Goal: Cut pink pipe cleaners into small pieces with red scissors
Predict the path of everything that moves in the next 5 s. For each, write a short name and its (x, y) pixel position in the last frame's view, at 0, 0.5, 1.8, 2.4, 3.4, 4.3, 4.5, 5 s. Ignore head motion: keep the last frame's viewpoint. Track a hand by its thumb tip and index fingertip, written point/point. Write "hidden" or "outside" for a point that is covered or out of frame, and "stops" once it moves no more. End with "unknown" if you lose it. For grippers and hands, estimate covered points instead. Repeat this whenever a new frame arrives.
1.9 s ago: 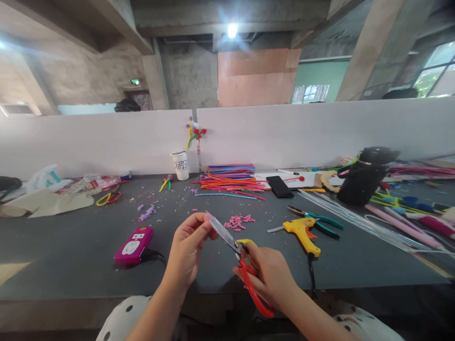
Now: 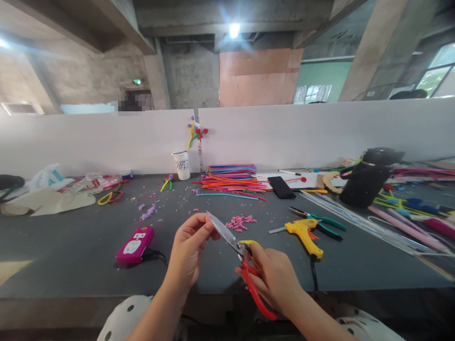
red and yellow handled scissors: (242, 255) (242, 254) (242, 255) (243, 253) (258, 231) (242, 252) stops
small pink pipe cleaner piece: (208, 219) (206, 218) (207, 220) (208, 219) (248, 251) (210, 218) stops
left hand: (213, 223)/(212, 226) (211, 222)/(210, 226) (212, 222)/(212, 227) (211, 223)/(211, 225) (246, 245)/(248, 254) (215, 222)/(214, 226) stops
right hand: (237, 267)/(247, 261) (237, 266)/(248, 263) (237, 267)/(247, 263) (239, 264)/(250, 266) (249, 244)/(253, 247) (237, 266)/(247, 260) (238, 262)/(245, 258) (238, 260)/(246, 260)

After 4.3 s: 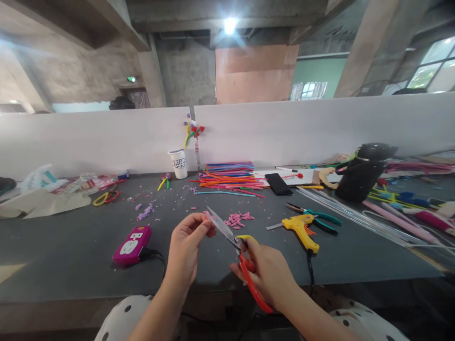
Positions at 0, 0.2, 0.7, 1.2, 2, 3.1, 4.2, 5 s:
red and yellow handled scissors: (240, 249) (237, 249) (238, 248) (239, 249) (239, 250) (238, 252) (258, 227) (252, 232)
small pink pipe cleaner piece: (206, 216) (204, 217) (204, 216) (203, 217) (206, 216) (204, 215) (247, 251) (245, 246)
left hand: (211, 220)/(211, 224) (211, 220)/(210, 224) (209, 220)/(210, 222) (209, 220)/(209, 221) (209, 219)/(210, 226) (208, 219)/(209, 223) (247, 246)/(249, 256) (244, 249)/(247, 252)
right hand: (234, 263)/(244, 257) (235, 260)/(242, 255) (235, 258)/(244, 257) (233, 258)/(245, 257) (233, 263)/(244, 258) (232, 262)/(245, 262) (247, 242)/(248, 245) (250, 246)/(251, 247)

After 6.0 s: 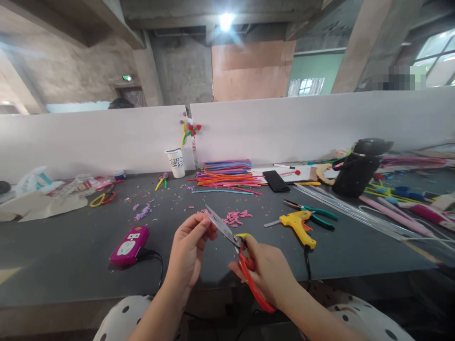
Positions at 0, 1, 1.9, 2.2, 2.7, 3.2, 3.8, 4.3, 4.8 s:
red and yellow handled scissors: (239, 248) (235, 246) (244, 239) (258, 223) (253, 229) (239, 247) (237, 251) (236, 254) (236, 255)
small pink pipe cleaner piece: (206, 215) (202, 216) (215, 221) (241, 246) (244, 244) (210, 217) (207, 217) stops
left hand: (209, 220)/(210, 225) (204, 220)/(206, 223) (218, 225)/(220, 232) (243, 247)/(244, 254) (242, 249)/(245, 253) (213, 222)/(214, 227) (210, 222)/(210, 227) (208, 222)/(209, 220) (207, 222)/(207, 219)
right hand: (233, 261)/(243, 255) (229, 256)/(242, 254) (235, 250)/(245, 256) (246, 236)/(243, 240) (241, 240)/(246, 243) (232, 262)/(240, 250) (229, 265)/(240, 260) (228, 268)/(240, 263) (227, 268)/(242, 264)

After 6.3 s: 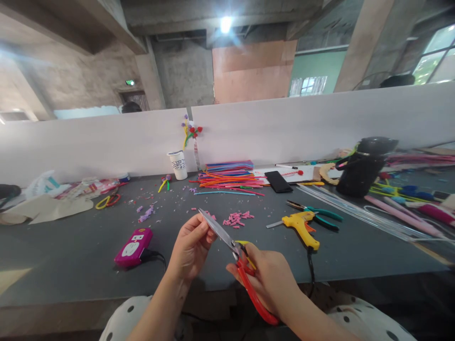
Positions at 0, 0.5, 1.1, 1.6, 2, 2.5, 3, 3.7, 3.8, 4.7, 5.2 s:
red and yellow handled scissors: (238, 255) (242, 252) (250, 229) (249, 221) (231, 225) (232, 222) (231, 223) (235, 220) (236, 220) (229, 230) (226, 250)
small pink pipe cleaner piece: (203, 218) (206, 218) (237, 242) (232, 244) (219, 242) (221, 235) (221, 234) (222, 230) (223, 232) (193, 220) (187, 216)
left hand: (209, 221)/(209, 225) (212, 222)/(212, 226) (240, 249)/(236, 251) (226, 256)/(220, 258) (219, 247)/(220, 257) (221, 246)/(222, 248) (223, 240)/(225, 242) (227, 234)/(225, 240) (228, 236)/(227, 239) (196, 222)/(195, 225) (188, 221)/(189, 221)
right hand: (231, 264)/(245, 266) (233, 260)/(243, 262) (236, 240)/(240, 243) (232, 233)/(237, 240) (215, 242)/(221, 242) (218, 236)/(224, 236) (220, 234)/(223, 234) (221, 231)/(226, 233) (222, 230)/(226, 233) (222, 246)/(224, 239) (221, 262)/(230, 255)

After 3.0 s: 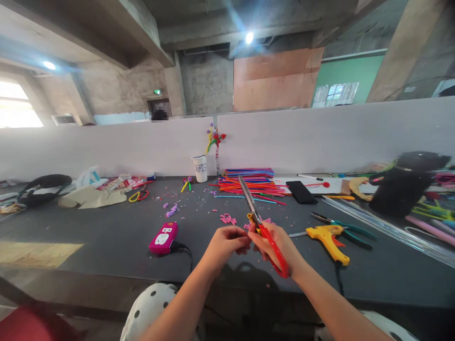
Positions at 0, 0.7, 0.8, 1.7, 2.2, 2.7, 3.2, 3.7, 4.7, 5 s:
red and yellow handled scissors: (259, 224) (263, 222) (263, 222) (256, 231) (253, 250) (252, 250) (253, 250) (252, 249) (270, 220) (268, 220)
small pink pipe cleaner piece: (248, 234) (249, 230) (250, 232) (226, 217) (222, 213) (221, 214) (220, 214) (220, 214) (256, 234) (255, 232)
left hand: (251, 239)/(252, 241) (255, 234)/(252, 240) (256, 236)/(254, 239) (229, 219)/(228, 222) (223, 217)/(224, 217) (223, 218)/(223, 219) (223, 217)/(223, 219) (222, 216)/(222, 219) (259, 240)/(263, 244) (257, 237)/(257, 242)
right hand: (248, 234)/(250, 235) (249, 231)/(252, 234) (250, 230)/(253, 234) (250, 244)/(251, 239) (248, 259)/(256, 254) (251, 258)/(256, 255) (250, 259)/(258, 255) (251, 256)/(259, 257) (258, 233)/(257, 235) (258, 230)/(257, 233)

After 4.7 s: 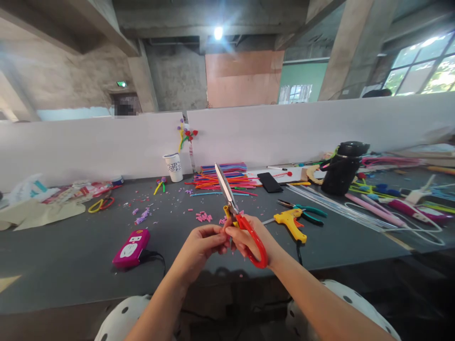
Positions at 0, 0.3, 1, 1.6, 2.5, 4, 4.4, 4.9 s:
red and yellow handled scissors: (237, 214) (236, 214) (225, 242) (224, 241) (230, 236) (231, 228) (226, 242) (225, 240)
small pink pipe cleaner piece: (225, 230) (224, 228) (190, 217) (188, 216) (191, 214) (202, 215) (194, 215) (192, 214)
left hand: (227, 236)/(231, 239) (225, 232)/(226, 238) (195, 220)/(196, 222) (194, 220)/(196, 222) (194, 216)/(195, 217) (206, 219)/(207, 221) (199, 218)/(198, 220) (196, 218)/(197, 220)
right hand: (226, 229)/(226, 231) (226, 226)/(227, 228) (220, 250)/(229, 241) (221, 248)/(230, 243) (222, 244)/(233, 246) (223, 238)/(228, 236) (224, 248)/(229, 243) (224, 248)/(230, 244)

